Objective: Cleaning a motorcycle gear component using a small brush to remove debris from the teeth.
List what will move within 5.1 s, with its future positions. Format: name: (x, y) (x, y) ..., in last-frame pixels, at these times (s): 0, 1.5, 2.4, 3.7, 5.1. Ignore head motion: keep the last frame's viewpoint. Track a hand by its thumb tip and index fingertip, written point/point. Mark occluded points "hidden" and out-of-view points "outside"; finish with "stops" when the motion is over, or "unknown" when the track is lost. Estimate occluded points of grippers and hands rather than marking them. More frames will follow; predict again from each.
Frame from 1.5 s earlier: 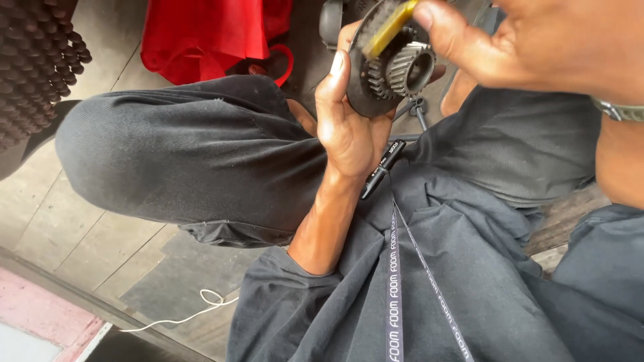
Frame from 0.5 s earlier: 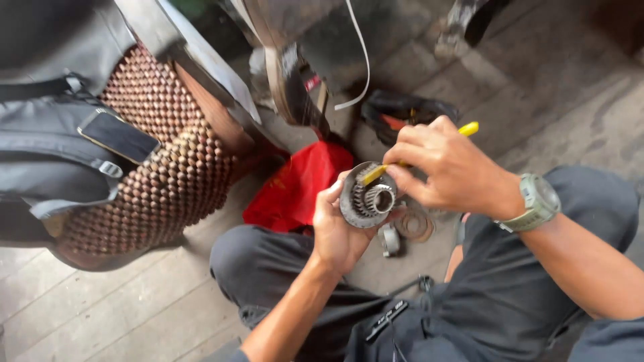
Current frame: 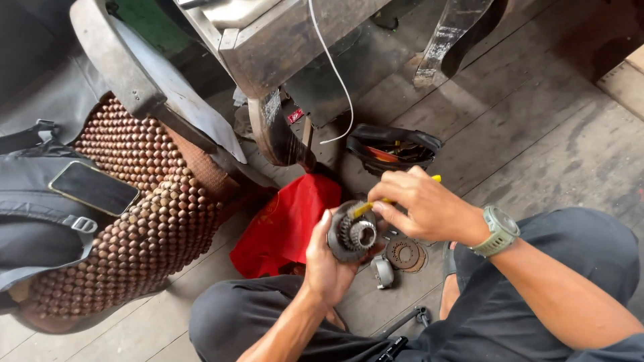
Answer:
metal gear assembly with disc: (353, 231) (344, 241) (333, 234) (347, 239) (340, 243)
small yellow brush: (395, 196) (390, 198) (395, 197) (386, 199) (373, 230)
left hand: (321, 210)/(350, 204) (310, 219)/(340, 214) (298, 216)/(335, 204) (313, 221)/(355, 211) (315, 230)/(358, 211)

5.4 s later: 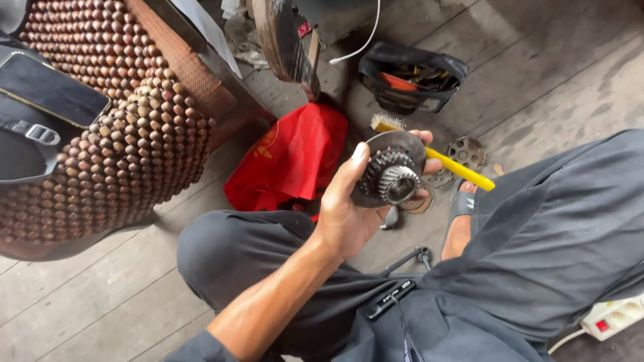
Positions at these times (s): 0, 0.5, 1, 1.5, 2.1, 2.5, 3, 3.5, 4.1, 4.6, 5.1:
metal gear assembly with disc: (387, 170) (387, 157) (386, 158) (386, 159) (399, 167) (400, 176) (390, 179) (396, 189) (387, 181) (381, 178) (390, 170)
small yellow brush: (435, 155) (436, 139) (430, 140) (423, 135) (473, 126) (457, 150) (453, 159) (463, 164) (456, 165) (446, 158) (455, 161)
left hand: (362, 146)/(417, 131) (360, 135)/(420, 122) (358, 133)/(413, 122) (357, 137)/(405, 136) (372, 144)/(416, 136) (369, 150)/(414, 143) (360, 152)/(405, 149) (363, 159)/(415, 157) (350, 154)/(404, 146) (351, 152)/(397, 149) (359, 144)/(404, 145)

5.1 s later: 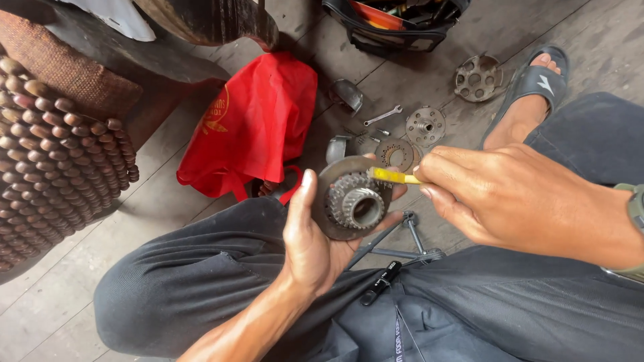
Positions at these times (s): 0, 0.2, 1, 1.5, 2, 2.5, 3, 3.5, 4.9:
metal gear assembly with disc: (352, 198) (352, 198) (366, 203) (359, 203) (366, 211) (365, 211) (355, 206) (363, 212) (368, 217)
small yellow brush: (435, 182) (435, 182) (444, 186) (443, 185) (439, 191) (439, 193) (440, 190) (438, 193) (440, 198)
left hand: (307, 170)/(369, 158) (308, 171)/(372, 157) (322, 172)/(386, 161) (316, 176)/(381, 162) (322, 181)/(385, 169) (321, 180)/(385, 170) (314, 180)/(376, 164) (320, 183)/(385, 170) (326, 186)/(392, 178)
right hand: (437, 191)/(428, 178) (435, 193)/(429, 179) (435, 194)/(438, 186) (441, 193)/(444, 185) (437, 200)/(439, 191) (436, 202)/(436, 192) (434, 198)/(438, 189) (435, 202)/(435, 193) (437, 209)/(437, 195)

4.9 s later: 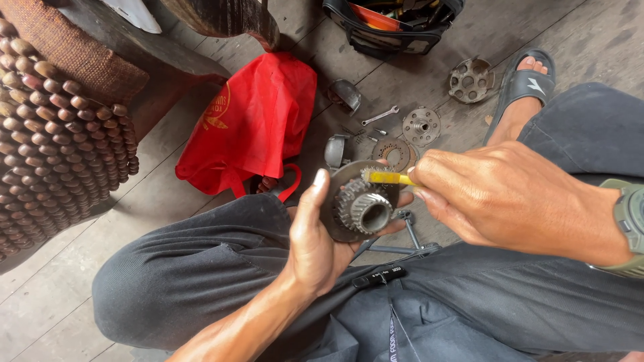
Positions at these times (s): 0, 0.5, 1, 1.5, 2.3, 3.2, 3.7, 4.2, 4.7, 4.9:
metal gear assembly with disc: (360, 201) (356, 199) (348, 196) (347, 197) (345, 196) (351, 199) (359, 204) (364, 207) (359, 200) (356, 199)
left hand: (319, 170)/(383, 163) (313, 167)/(380, 159) (307, 164)/(375, 155) (305, 165)/(373, 156) (303, 167)/(372, 155) (309, 167)/(377, 157) (316, 172)/(380, 164) (320, 172)/(387, 168) (317, 172)/(383, 164) (319, 178)/(382, 162)

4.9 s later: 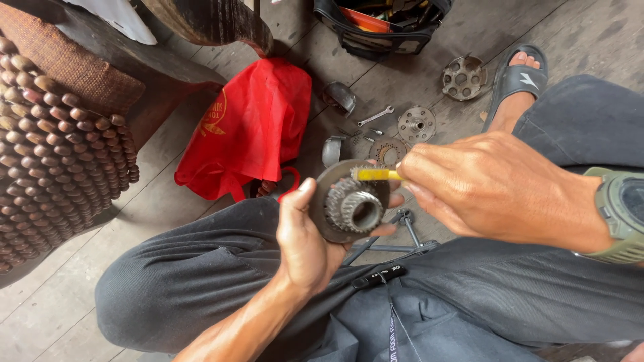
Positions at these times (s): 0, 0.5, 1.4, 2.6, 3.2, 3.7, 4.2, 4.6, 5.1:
metal gear assembly with disc: (349, 201) (353, 205) (355, 208) (346, 203) (357, 212) (357, 213) (353, 210) stops
left hand: (311, 181)/(373, 163) (314, 181)/(376, 168) (317, 185)/(378, 170) (307, 183)/(368, 165) (320, 188)/(380, 175) (321, 190)/(380, 177) (319, 187)/(380, 173) stops

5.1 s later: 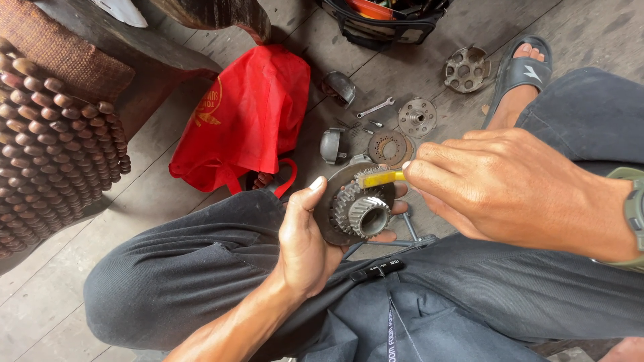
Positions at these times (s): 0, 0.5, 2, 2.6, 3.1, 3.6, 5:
small yellow brush: (427, 172) (425, 173) (426, 170) (428, 175) (432, 162) (447, 152) (445, 145)
left hand: (319, 180)/(383, 166) (320, 182)/(385, 168) (319, 186)/(382, 165) (330, 185)/(394, 174) (323, 181)/(386, 167) (319, 183)/(381, 163) (316, 184)/(388, 165)
right hand: (430, 187)/(426, 175) (430, 189)/(425, 176) (431, 184)/(428, 176) (434, 191)/(423, 175) (433, 178)/(426, 168) (426, 179)/(423, 168) (416, 180)/(422, 171)

